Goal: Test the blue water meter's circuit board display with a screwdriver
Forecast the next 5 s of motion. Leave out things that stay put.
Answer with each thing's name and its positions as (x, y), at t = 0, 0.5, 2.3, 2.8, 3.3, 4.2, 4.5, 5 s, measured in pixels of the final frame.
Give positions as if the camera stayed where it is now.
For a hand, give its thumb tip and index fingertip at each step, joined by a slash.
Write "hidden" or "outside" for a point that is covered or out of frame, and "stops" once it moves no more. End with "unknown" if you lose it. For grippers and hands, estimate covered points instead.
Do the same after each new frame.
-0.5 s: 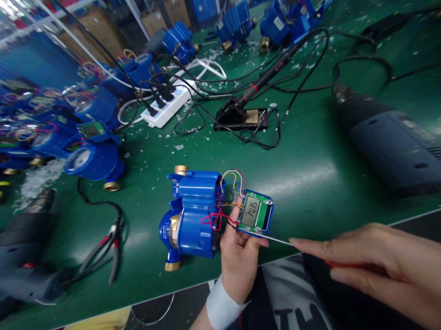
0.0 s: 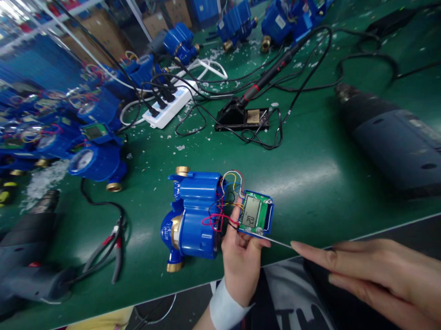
orange-handled screwdriver: (312, 257) (311, 261) hidden hidden (305, 257) (304, 258) (302, 259) (311, 255)
left hand: (264, 237)/(240, 199) (263, 236)/(233, 198) (257, 234)/(244, 203) (268, 233)/(242, 199) (263, 232)/(239, 200) (259, 229)/(238, 199) stops

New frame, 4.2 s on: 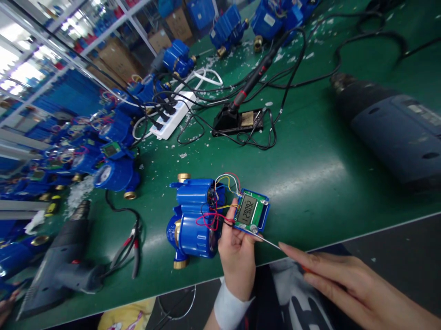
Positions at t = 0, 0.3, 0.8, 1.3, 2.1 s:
right hand: (310, 271)/(281, 249) (310, 272)/(280, 248) (318, 266)/(280, 243) (341, 270)/(285, 244) (301, 273)/(277, 250)

